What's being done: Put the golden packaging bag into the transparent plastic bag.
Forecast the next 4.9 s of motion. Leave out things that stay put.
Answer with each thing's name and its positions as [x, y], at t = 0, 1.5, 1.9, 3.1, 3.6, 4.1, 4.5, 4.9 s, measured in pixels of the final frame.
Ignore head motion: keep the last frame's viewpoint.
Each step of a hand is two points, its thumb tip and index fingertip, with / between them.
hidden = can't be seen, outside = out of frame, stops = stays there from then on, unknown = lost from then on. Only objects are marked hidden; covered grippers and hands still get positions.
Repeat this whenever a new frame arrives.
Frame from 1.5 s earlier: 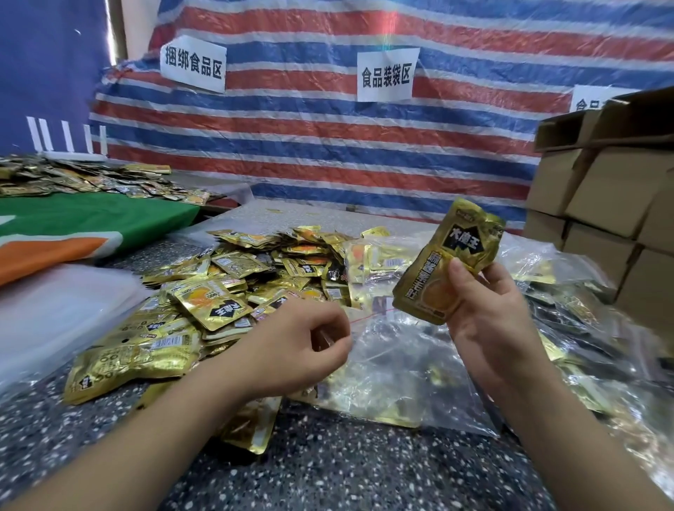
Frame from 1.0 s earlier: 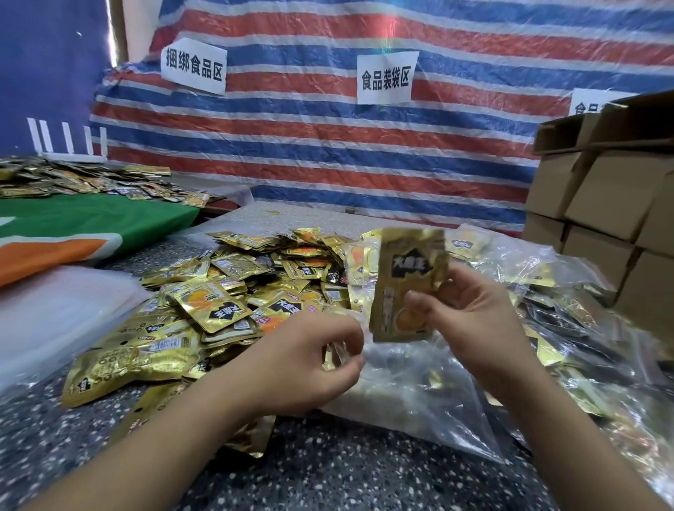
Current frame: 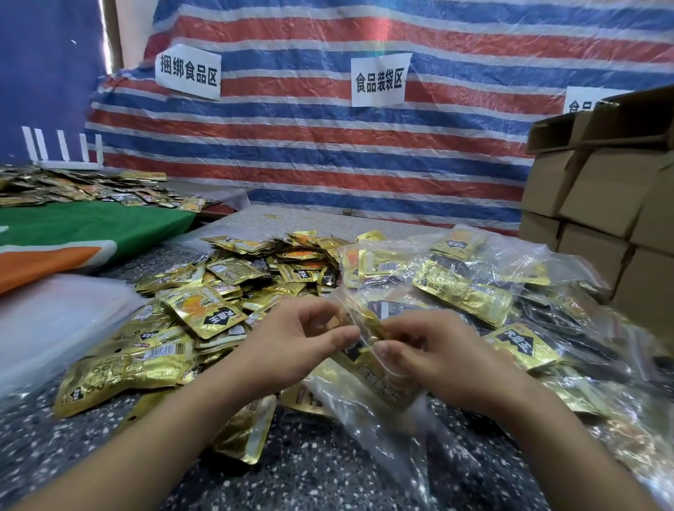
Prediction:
golden snack packet bundle: [377, 358] [388, 403] [369, 396] [370, 427] [373, 428] [375, 428] [369, 423] [369, 423]
transparent zip bag: [384, 406] [388, 331] [379, 334] [356, 387] [360, 387] [363, 387] [367, 372] [363, 368]
golden snack packet bundle: [202, 310] [202, 310] [202, 310] [202, 310] [204, 311] [233, 239] [394, 217] [391, 220]
left hand: [359, 329]/[358, 336] [353, 315]/[349, 318] [333, 287]/[355, 303] [312, 301]/[311, 311] unknown
right hand: [375, 344]/[366, 352] [437, 270]/[420, 277] [430, 275]/[418, 284] [226, 263]/[241, 274] [187, 312]/[212, 291] [236, 248]/[235, 234] [399, 220]/[387, 205] [396, 223]/[386, 208]

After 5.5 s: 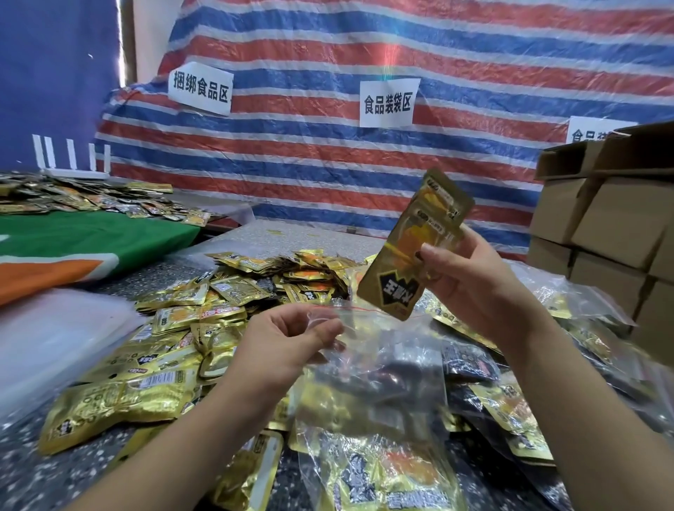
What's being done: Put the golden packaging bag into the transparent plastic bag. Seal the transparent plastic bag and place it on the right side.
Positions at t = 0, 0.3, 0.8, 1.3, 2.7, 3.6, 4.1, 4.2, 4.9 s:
golden snack packet bundle: [388, 477] [387, 474] [385, 477] [385, 477] [369, 481] [378, 483] [378, 489] stops
transparent zip bag: [377, 409] [377, 411] [373, 419] [370, 419] [363, 407] [372, 395] [370, 406] [370, 406] [373, 413]
golden snack packet bundle: [415, 245] [403, 260] [377, 292] [378, 324] [354, 403] [368, 411] [365, 417] stops
left hand: [340, 327]/[340, 320] [339, 326]/[339, 320] [340, 324]/[345, 321] [332, 315]/[346, 327] [314, 294]/[337, 314] [323, 296]/[335, 305] [322, 297]/[339, 303] [318, 295]/[332, 306] [317, 303]/[333, 316]
right hand: [422, 250]/[408, 223] [407, 269]/[395, 237] [379, 299]/[360, 262] [383, 328]/[359, 302] [359, 330]/[375, 337] [376, 294]/[391, 305] [338, 307]/[352, 316] [342, 308]/[360, 317] [332, 313]/[339, 322]

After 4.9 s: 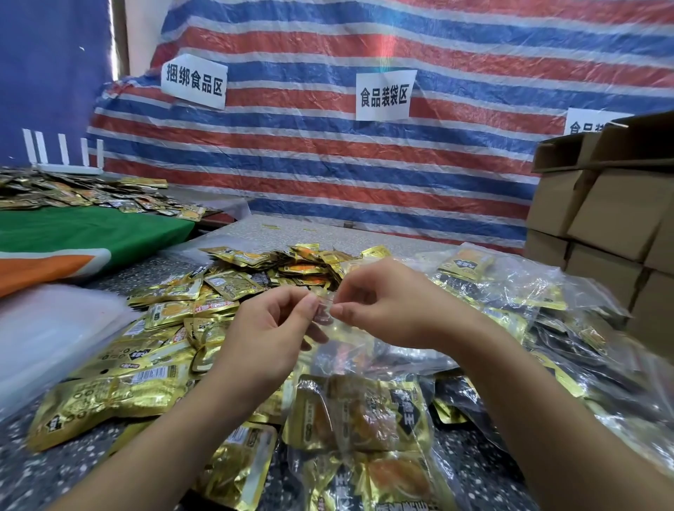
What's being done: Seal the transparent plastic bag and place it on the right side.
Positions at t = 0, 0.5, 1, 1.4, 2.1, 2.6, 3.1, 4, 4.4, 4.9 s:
golden snack packet bundle: [374, 484] [376, 485] [375, 481] [374, 483] [374, 483] [364, 482] [352, 482] [353, 474] [364, 408] [443, 259]
transparent zip bag: [366, 406] [369, 407] [368, 406] [367, 406] [363, 406] [356, 399] [355, 395] [362, 388] [349, 340] [454, 228]
golden snack packet bundle: [358, 413] [360, 416] [361, 418] [360, 418] [357, 418] [350, 416] [350, 411] [359, 406] [355, 334] [450, 221]
left hand: [310, 296]/[326, 309] [312, 302]/[327, 317] [321, 307]/[333, 319] [315, 302]/[328, 316] [314, 300]/[327, 315] [293, 287]/[305, 299] [283, 281]/[296, 292] [361, 363]/[346, 336] [324, 337]/[322, 311] [307, 292]/[300, 293]
right hand: [325, 305]/[332, 315] [321, 313]/[335, 322] [322, 310]/[335, 324] [319, 301]/[335, 319] [322, 301]/[335, 320] [331, 295]/[341, 312] [394, 301]/[405, 316] [414, 290]/[416, 301] [395, 315]/[384, 340] [467, 238]/[465, 258]

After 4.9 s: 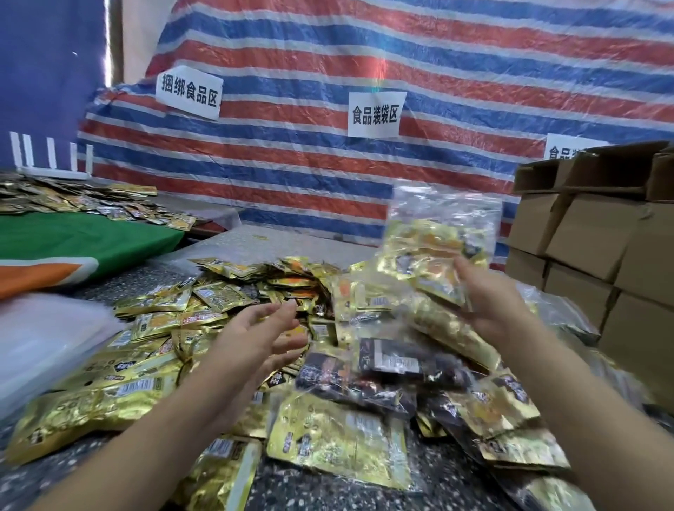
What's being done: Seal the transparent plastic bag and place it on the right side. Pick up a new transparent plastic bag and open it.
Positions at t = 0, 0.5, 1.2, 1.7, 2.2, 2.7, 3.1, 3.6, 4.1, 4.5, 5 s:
golden snack packet bundle: [427, 276] [434, 290] [439, 294] stops
transparent zip bag: [437, 248] [463, 280] stops
golden snack packet bundle: [434, 240] [460, 267] [464, 273] stops
transparent zip bag: hidden hidden hidden hidden outside [42, 366] [277, 357] [310, 386] [333, 336] [428, 337] [373, 372]
left hand: [295, 307]/[289, 307] [297, 319]/[301, 324] [272, 293]/[291, 355] [191, 246]/[177, 297] [57, 340]/[42, 353] [95, 309]/[85, 328] [342, 377]/[337, 380] [348, 425]/[342, 415] [339, 362]/[330, 318] [311, 330]/[314, 342] [356, 383]/[340, 385]
right hand: [449, 257]/[448, 276] [460, 292]/[470, 307] [356, 327]/[362, 361] [343, 358]/[363, 409] [344, 366]/[349, 387] [341, 367]/[347, 389] [375, 344]/[356, 367] [369, 370]/[365, 382] [404, 324]/[384, 329] [458, 302]/[450, 299] [343, 358]/[335, 356]

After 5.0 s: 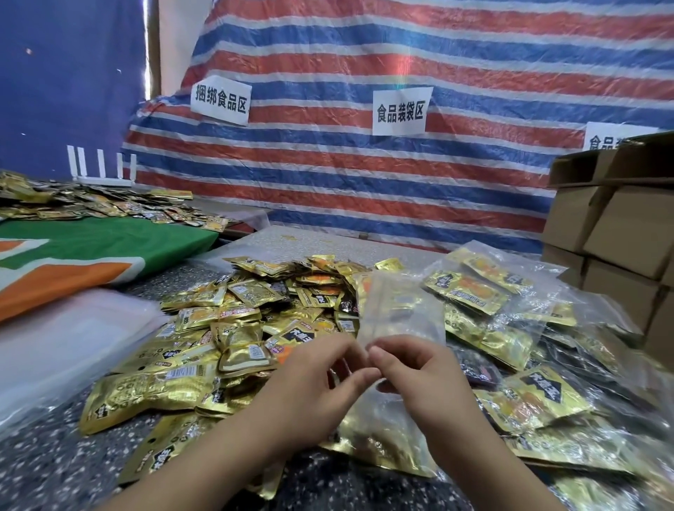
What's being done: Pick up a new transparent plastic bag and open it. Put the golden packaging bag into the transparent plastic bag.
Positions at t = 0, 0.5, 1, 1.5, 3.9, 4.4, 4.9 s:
transparent zip bag: [398, 363] [396, 366] [403, 370] [413, 367] hidden [350, 442] [404, 414]
rubber-banded golden packet bundle: [243, 350] [243, 350] [243, 350] [243, 350] [242, 351] [250, 356] [361, 233]
left hand: [382, 373]/[366, 376] [389, 386]/[352, 381] [377, 389]/[367, 393] [362, 363]/[365, 382] unknown
right hand: [369, 350]/[361, 348] [362, 355]/[354, 363] [358, 361]/[357, 372] [370, 350]/[373, 367] [237, 343]/[263, 338] [234, 337]/[260, 343] [376, 233]/[366, 232]

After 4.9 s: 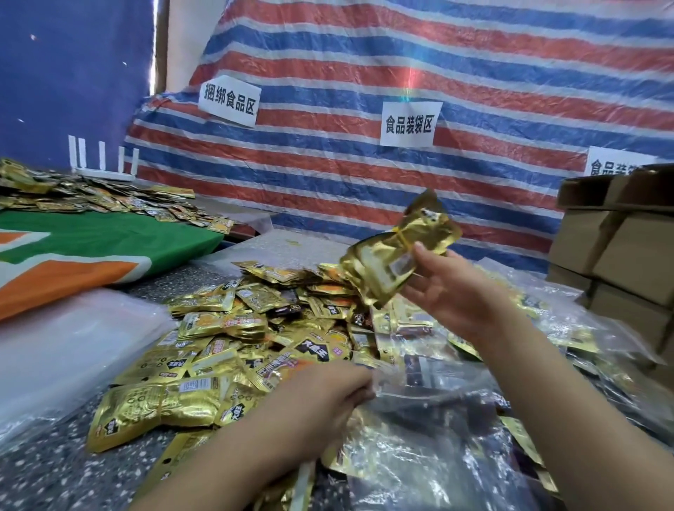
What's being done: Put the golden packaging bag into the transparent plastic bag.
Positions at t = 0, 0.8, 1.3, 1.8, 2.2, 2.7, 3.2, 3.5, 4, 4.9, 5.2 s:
transparent zip bag: [437, 443] [439, 442] [426, 444] [416, 446] [416, 447] [431, 451] [420, 449] [411, 437] [399, 394] [397, 386] [398, 400]
rubber-banded golden packet bundle: [400, 250] [452, 292] [434, 340] [432, 369] [436, 380] [445, 396] [432, 407] [420, 409] [411, 412] [408, 448] [410, 461]
left hand: [374, 389]/[360, 402] [368, 372]/[359, 388] [366, 366]/[359, 384] [368, 358]/[370, 343] [373, 360]/[363, 320] [377, 366]/[371, 343] [383, 361]/[374, 334] [382, 349]/[369, 325] [353, 315]/[371, 338] [370, 338]/[377, 350] [375, 346]/[383, 332]
right hand: [407, 248]/[395, 247] [454, 291]/[436, 270] [434, 332]/[415, 318] [428, 357]/[413, 354] [428, 365]/[421, 369] [437, 375]/[443, 386] [418, 385]/[424, 399] [404, 379]/[415, 398] [411, 327]/[423, 330] [419, 277]/[425, 279] [412, 305]/[422, 308]

